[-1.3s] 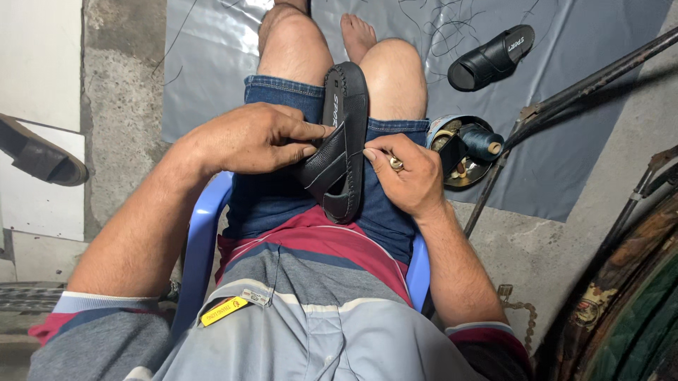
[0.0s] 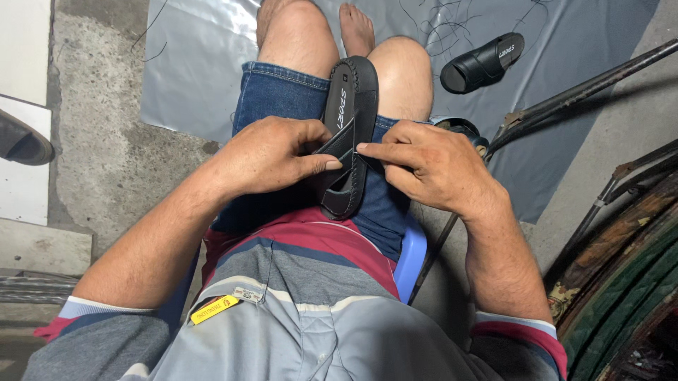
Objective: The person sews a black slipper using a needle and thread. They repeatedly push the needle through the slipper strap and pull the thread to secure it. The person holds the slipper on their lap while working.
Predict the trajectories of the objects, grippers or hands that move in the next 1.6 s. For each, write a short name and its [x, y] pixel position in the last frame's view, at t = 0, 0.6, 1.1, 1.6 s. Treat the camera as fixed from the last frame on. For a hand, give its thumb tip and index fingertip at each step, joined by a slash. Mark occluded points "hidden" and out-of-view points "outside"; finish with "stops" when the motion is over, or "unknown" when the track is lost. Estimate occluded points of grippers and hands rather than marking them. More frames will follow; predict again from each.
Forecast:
left hand: [336, 163]/[330, 154] [349, 170]/[341, 167] [348, 169]/[345, 162] [289, 159]/[287, 154]
right hand: [393, 159]/[361, 148] [369, 165]/[357, 155] [361, 156]/[362, 152] [371, 160]/[363, 153]

